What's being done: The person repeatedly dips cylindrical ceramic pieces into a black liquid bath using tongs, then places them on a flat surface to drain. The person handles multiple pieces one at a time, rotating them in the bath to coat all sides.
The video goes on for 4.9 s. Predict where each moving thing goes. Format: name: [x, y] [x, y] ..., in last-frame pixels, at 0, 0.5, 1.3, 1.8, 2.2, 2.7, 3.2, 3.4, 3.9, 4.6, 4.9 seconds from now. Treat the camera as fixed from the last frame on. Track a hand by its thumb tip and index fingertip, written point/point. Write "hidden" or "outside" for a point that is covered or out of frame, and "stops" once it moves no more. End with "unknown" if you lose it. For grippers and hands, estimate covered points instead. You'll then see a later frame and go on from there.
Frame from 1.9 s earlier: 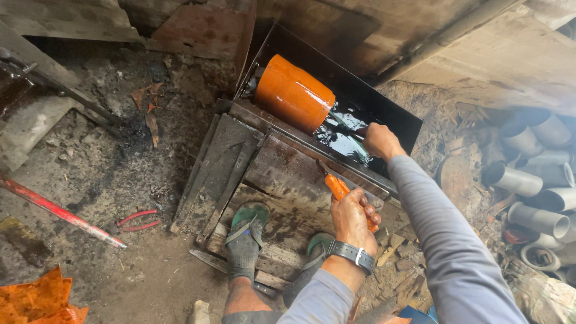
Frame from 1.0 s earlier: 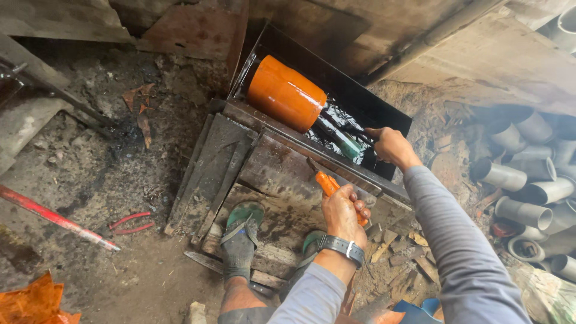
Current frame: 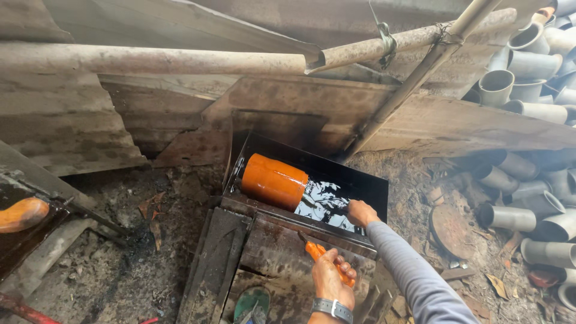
black metal tongs: [340, 210] [337, 210] [335, 212] [339, 192] [328, 198] [329, 203] [354, 210] [353, 212] [342, 208] [354, 187] [347, 191]
right hand: [352, 213]/[349, 210] [350, 212]/[342, 208] [347, 215]/[345, 213] [352, 199]/[339, 191] [338, 204]/[333, 199] [341, 206]/[336, 203] [365, 213]/[357, 208] [364, 214]/[355, 210] [358, 214]/[357, 214] [366, 200]/[370, 190] [358, 198]/[361, 191]

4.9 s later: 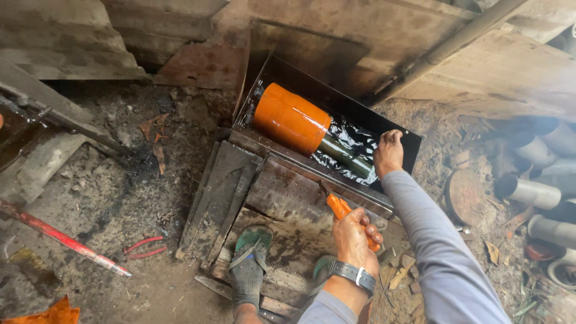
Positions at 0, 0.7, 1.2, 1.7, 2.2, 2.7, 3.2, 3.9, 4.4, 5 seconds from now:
black metal tongs: [371, 141] [397, 148] [382, 158] [358, 152] [379, 157] [386, 152] [356, 162] [380, 162] [390, 156] [392, 160]
teal plastic piece: [346, 156] [349, 157] [346, 154] [342, 156] [344, 156] [356, 160] [345, 160] [349, 159] [358, 157] [353, 152]
left hand: [361, 210]/[354, 211] [358, 209]/[352, 212] [359, 210]/[352, 211] [358, 211]/[351, 212] [356, 210]/[349, 211] [348, 206]/[347, 210] [353, 210]/[354, 214] stops
right hand: [383, 151]/[387, 143] [424, 156]/[429, 161] [401, 166]/[402, 167] [372, 156]/[375, 153] [396, 159]/[399, 160] [406, 162]/[407, 162] [373, 172]/[374, 174] [399, 173]/[400, 171] [412, 168]/[413, 167] [412, 169]/[413, 166]

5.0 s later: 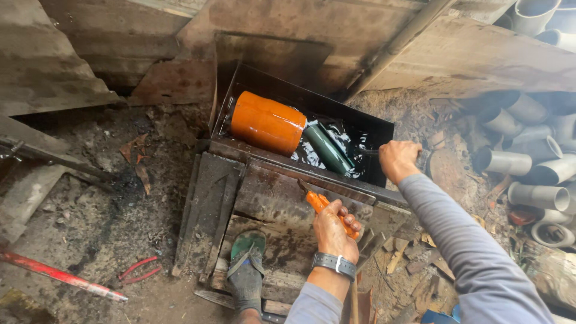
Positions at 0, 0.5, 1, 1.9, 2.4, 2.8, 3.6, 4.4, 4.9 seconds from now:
orange-handled pliers: [320, 204] [321, 203] [319, 202] [324, 203] [323, 202] [321, 198] [328, 184] [328, 183] [336, 178]
black metal tongs: [369, 152] [346, 149] [340, 144] [336, 147] [359, 134] [357, 131] [357, 151] [371, 179] [395, 215]
teal plastic piece: [328, 148] [331, 150] hidden hidden [328, 144] [326, 143] [336, 151] [332, 163] [351, 162]
left hand: [337, 202]/[335, 207] [337, 201]/[335, 206] [336, 201]/[333, 207] [343, 205]/[338, 206] [342, 202]/[336, 204] [341, 201]/[336, 200] [343, 195]/[336, 187] [342, 191]/[341, 190] [350, 188]/[342, 182]
right hand: [389, 158]/[390, 155] [360, 161]/[362, 159] [353, 154]/[355, 151] [348, 156]/[350, 153] [377, 140]/[380, 140] [365, 137]/[374, 124] [384, 161]/[388, 160] [402, 193]/[407, 186] [420, 252]/[412, 235]

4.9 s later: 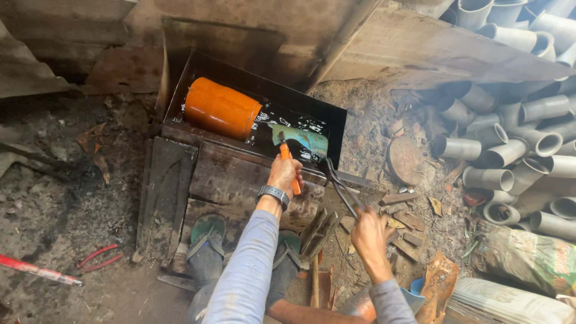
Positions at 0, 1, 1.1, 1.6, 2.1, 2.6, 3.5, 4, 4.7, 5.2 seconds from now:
orange-handled pliers: [286, 156] [282, 149] [280, 146] [274, 145] [283, 128] [289, 138] [285, 80] outside outside outside
black metal tongs: [343, 191] [309, 165] [307, 162] [302, 155] [311, 146] [312, 155] [309, 147] [146, 235] outside outside
teal plastic piece: [301, 140] [304, 132] [302, 130] [298, 123] [308, 116] [310, 127] [270, 46] outside hidden outside
left hand: [299, 165]/[293, 159] [292, 165]/[286, 152] [292, 162]/[286, 150] [287, 157]/[282, 148] [292, 146]/[288, 137] [296, 150]/[294, 142] [300, 106]/[280, 90] outside outside outside
right hand: [363, 224]/[358, 209] [303, 200]/[298, 189] [303, 197]/[297, 188] [304, 183]/[298, 181] [303, 176]/[299, 173] [303, 177]/[300, 173] [295, 148]/[290, 146] [191, 273]/[180, 271] outside outside

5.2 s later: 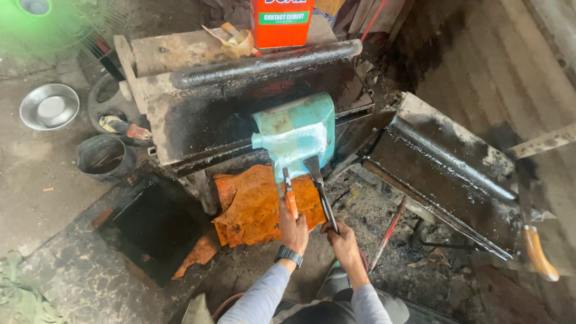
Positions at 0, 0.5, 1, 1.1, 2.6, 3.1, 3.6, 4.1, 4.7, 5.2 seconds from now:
orange-handled pliers: [291, 199] [293, 223] [296, 238] [294, 239] [276, 233] [280, 183] [277, 151] stops
black metal tongs: [323, 195] [323, 219] [328, 235] [326, 236] [308, 227] [313, 179] [308, 153] [307, 150] [307, 149] [310, 144]
teal plastic piece: [297, 135] [294, 156] [298, 167] [296, 168] [271, 172] [280, 137] [290, 124] [287, 118] stops
left hand: [300, 215]/[284, 196] [303, 238]/[297, 223] [305, 253]/[296, 238] [304, 253]/[296, 239] [287, 248]/[273, 233] [291, 197]/[274, 185] [290, 160]/[283, 152] [282, 166]/[270, 152] [295, 164]/[292, 160] [291, 161]/[289, 159]
right hand: [329, 232]/[324, 231] [335, 253]/[329, 254] [339, 273]/[333, 274] [338, 273]/[332, 274] [321, 263]/[316, 262] [327, 213]/[321, 213] [318, 180]/[311, 181] [316, 184]/[309, 184] [316, 182]/[309, 182] [323, 174]/[316, 175]

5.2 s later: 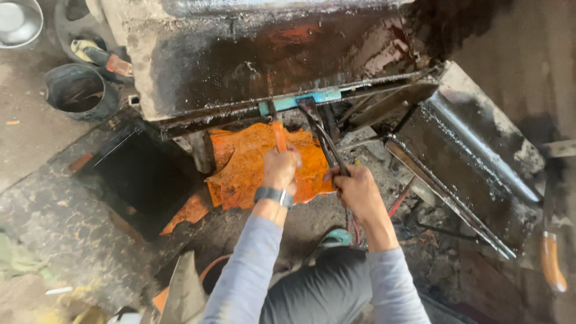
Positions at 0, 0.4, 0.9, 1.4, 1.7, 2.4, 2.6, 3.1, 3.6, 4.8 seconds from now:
orange-handled pliers: [279, 136] [279, 132] [291, 161] [281, 186] [277, 188] [323, 182] [326, 169] [329, 176] [330, 169] [328, 171]
black metal tongs: [326, 140] [330, 138] [332, 138] [310, 117] [321, 135] [360, 172] [346, 171] [337, 168] [338, 158] [337, 159]
teal plastic piece: [300, 101] [308, 97] [314, 102] hidden hidden hidden hidden hidden hidden hidden
gray metal lever rod: [290, 136] [290, 136] [290, 136] [290, 136] [290, 136] [290, 136] [290, 136] [271, 120] [281, 80] [283, 96]
left hand: [299, 155]/[297, 153] [287, 152]/[285, 151] [294, 167]/[291, 178] [293, 197]/[293, 200] [289, 195]/[288, 198] [330, 197]/[324, 200] [334, 181]/[331, 184] [269, 148]/[271, 154] [284, 92]/[284, 100] [290, 122]/[287, 129]
right hand: [336, 181]/[327, 181] [341, 183]/[331, 183] [341, 173]/[331, 173] [314, 153]/[304, 150] [326, 174]/[315, 170] [347, 194]/[347, 185] [340, 191]/[338, 182] [316, 185]/[322, 180] [318, 181]/[322, 177] [313, 187]/[319, 185]

